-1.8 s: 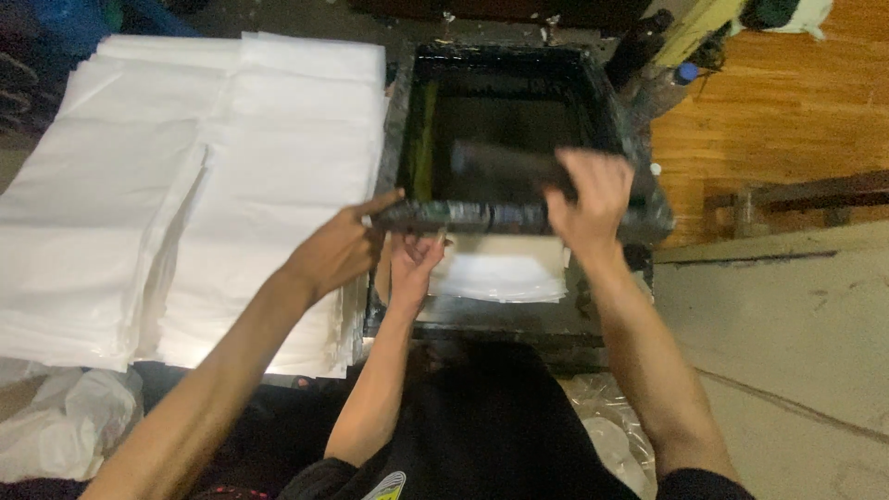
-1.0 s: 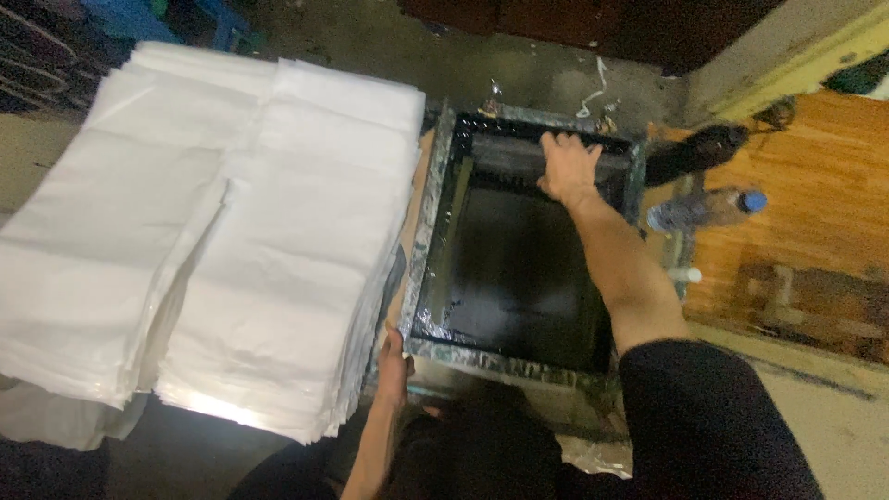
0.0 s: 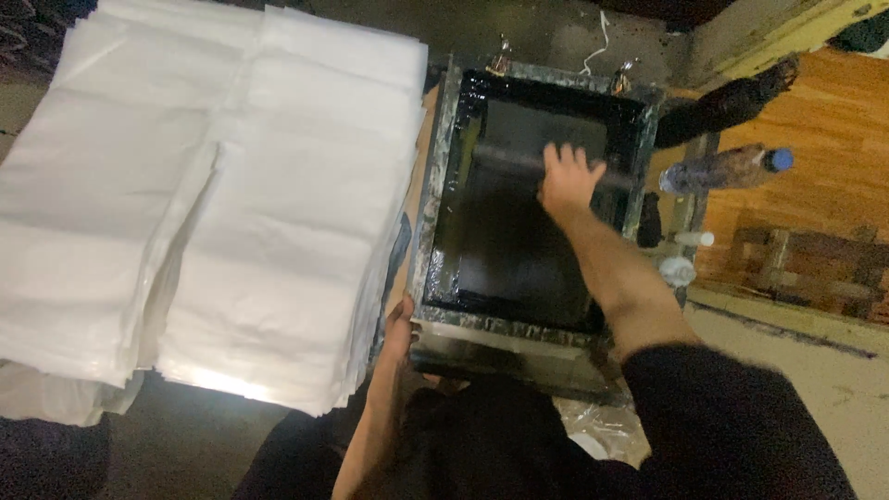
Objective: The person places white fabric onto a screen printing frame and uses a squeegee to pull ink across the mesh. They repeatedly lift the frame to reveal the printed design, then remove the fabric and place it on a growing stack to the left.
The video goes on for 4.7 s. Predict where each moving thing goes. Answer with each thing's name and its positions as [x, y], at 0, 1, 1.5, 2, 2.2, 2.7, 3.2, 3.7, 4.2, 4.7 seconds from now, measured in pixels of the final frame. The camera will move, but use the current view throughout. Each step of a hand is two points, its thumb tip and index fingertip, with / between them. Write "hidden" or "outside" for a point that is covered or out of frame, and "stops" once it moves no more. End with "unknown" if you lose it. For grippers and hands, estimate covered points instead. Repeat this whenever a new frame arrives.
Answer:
screen printing frame: [531, 206] [622, 147] [590, 162] [562, 176] [533, 186] [508, 225] [520, 184] [513, 198] [509, 200] [540, 161]
black squeegee: [553, 167] [763, 131] [673, 175] [604, 208] [544, 264] [544, 121] [524, 263] [530, 206] [521, 259] [616, 139]
white fabric sheet: hidden [534, 286] [457, 340] outside outside outside hidden hidden hidden hidden
white fabric sheet: hidden hidden [478, 348] [478, 348] [478, 348] [478, 348] [478, 348] [478, 348] [478, 348] [489, 244]
left hand: [408, 291]/[407, 300] [451, 296]/[445, 278] [309, 278]/[334, 243] [358, 252]/[354, 241] [459, 291]/[414, 262] [423, 339]/[403, 307] [436, 300]/[418, 286] [425, 318]/[397, 300] [425, 306]/[397, 294] [437, 267]/[424, 248]
right hand: [545, 184]/[549, 157] [699, 118]/[757, 105] unknown

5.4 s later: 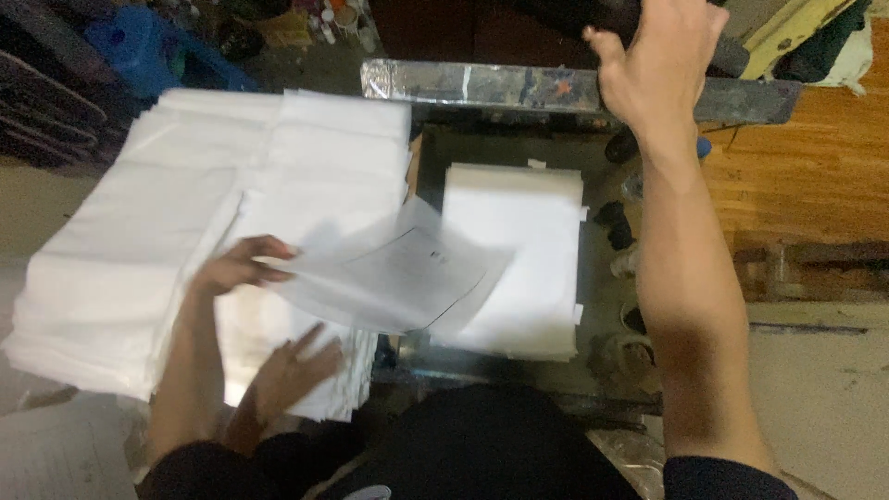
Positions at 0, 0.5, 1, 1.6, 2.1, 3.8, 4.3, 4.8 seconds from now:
screen printing frame: [572, 92] [572, 106] [530, 185] [522, 200] [521, 232] hidden [522, 214] [511, 248]
black squeegee: [646, 31] [635, 45] [558, 213] [539, 261] [529, 192] hidden [541, 298] [532, 171]
white fabric sheet: [396, 271] [339, 270] [351, 273] [351, 273] hidden hidden hidden hidden
white fabric sheet: [514, 258] [514, 258] [514, 258] [514, 258] hidden [319, 280] [286, 282] [286, 282]
left hand: [278, 282]/[290, 259] [209, 249]/[206, 207] [395, 252]/[416, 244] [414, 286]/[431, 300] [402, 316]/[422, 327] [218, 302]/[224, 281] [447, 330]/[430, 300] [440, 363]/[424, 326]
right hand: [588, 38]/outside [597, 63]/[628, 11] [570, 231]/[579, 203] [530, 284]/[533, 249] [525, 213]/[526, 185] unknown

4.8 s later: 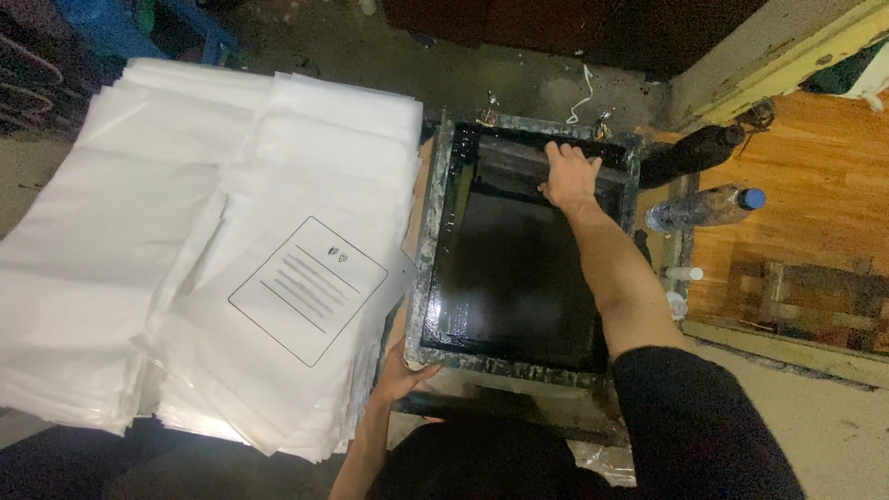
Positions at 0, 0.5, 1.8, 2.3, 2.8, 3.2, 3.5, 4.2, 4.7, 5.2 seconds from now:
screen printing frame: [525, 250] [527, 216] [561, 206] [550, 203] [541, 201] [536, 200] [512, 227] [509, 206] [508, 217] [508, 227]
black squeegee: [553, 167] [541, 289] [624, 218] [587, 248] [560, 270] [543, 284] [537, 197] [515, 298] [522, 259] [520, 266]
white fabric sheet: outside outside outside [524, 306] [305, 258] [57, 353] hidden hidden hidden hidden
left hand: [444, 369]/[428, 327] [445, 331]/[430, 305] [419, 258]/[437, 249] [461, 318]/[454, 305] [207, 272]/[199, 234] [443, 305]/[421, 269] [435, 349]/[417, 316] [434, 323]/[415, 296] [426, 340]/[395, 319] [425, 336]/[407, 321]
right hand: [546, 189]/[551, 156] [531, 310]/[533, 276] [606, 239]/[623, 206] unknown

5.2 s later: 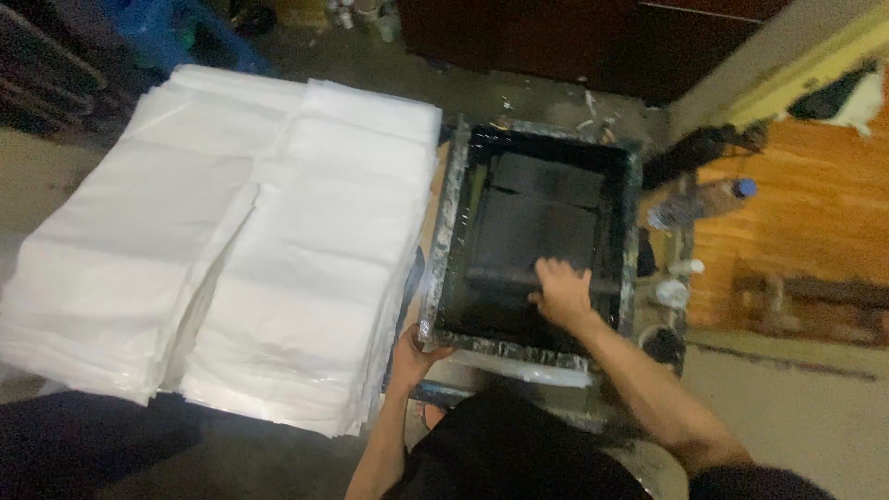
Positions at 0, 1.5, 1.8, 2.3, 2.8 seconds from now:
screen printing frame: [531, 243] [592, 158] [579, 204] [530, 226] [527, 243]
black squeegee: [542, 282] [695, 128] [631, 174] [542, 289] [548, 187]
white fabric sheet: [514, 369] [394, 286] [203, 349] stops
left hand: [448, 348]/[428, 334] [298, 278]/[298, 257] [267, 270]/[275, 243] [453, 322]/[428, 315] [441, 351]/[419, 343]
right hand: [536, 293]/[541, 265] [630, 111]/[676, 99] [627, 206]/[649, 165] [530, 309]/[533, 272] [539, 207]/[542, 179]

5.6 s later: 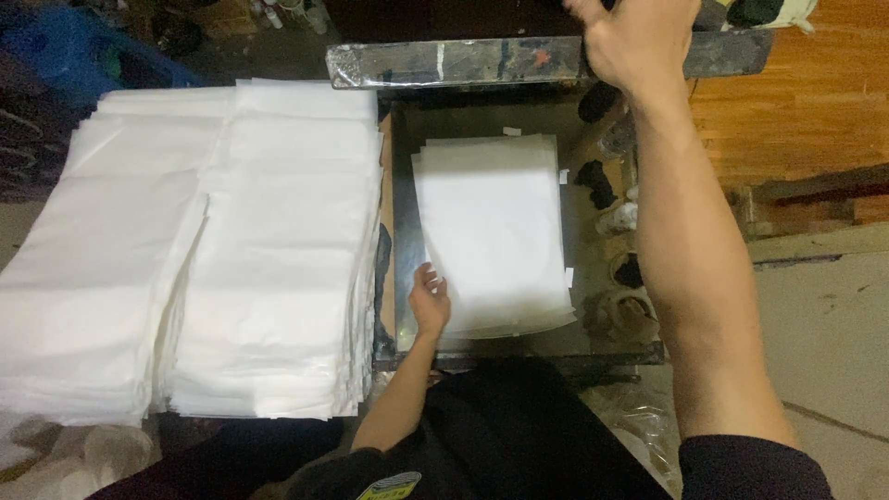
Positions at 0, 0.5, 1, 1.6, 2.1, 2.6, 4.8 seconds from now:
screen printing frame: hidden [535, 62] [516, 150] [503, 210] [496, 195] [495, 193] hidden
black squeegee: hidden [626, 2] [555, 93] [511, 149] [512, 238] [513, 275] hidden
white fabric sheet: [492, 233] [495, 223] [469, 313] [469, 313] [469, 313] [469, 313] [304, 248]
left hand: [442, 279]/[432, 267] [428, 255]/[420, 246] [425, 247]/[414, 239] [444, 334]/[424, 305] [439, 317]/[417, 292] [438, 315]/[409, 309] [210, 276]/[170, 243]

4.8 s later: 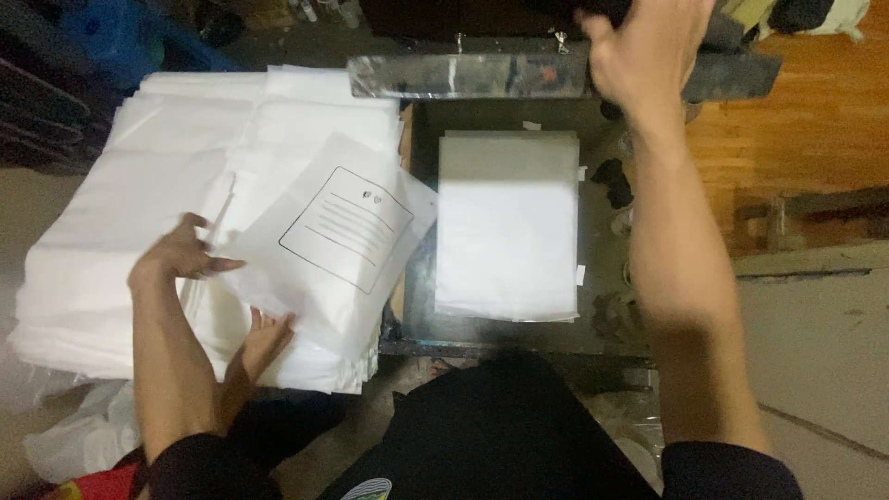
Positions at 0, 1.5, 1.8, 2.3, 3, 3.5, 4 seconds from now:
screen printing frame: hidden [503, 173] [515, 121] [540, 83] [526, 106] [512, 195] [501, 190]
black squeegee: hidden [524, 234] [565, 136] [637, 26] [580, 68] [536, 217] [517, 206]
white fabric sheet: [507, 225] [507, 225] [507, 225] [499, 232] [235, 283] [91, 362] hidden
left hand: [242, 264]/[207, 231] [434, 284]/[410, 283] [411, 208]/[411, 202] [446, 277]/[438, 273] [313, 238]/[282, 217] [454, 306]/[433, 288] [440, 305]/[422, 287]

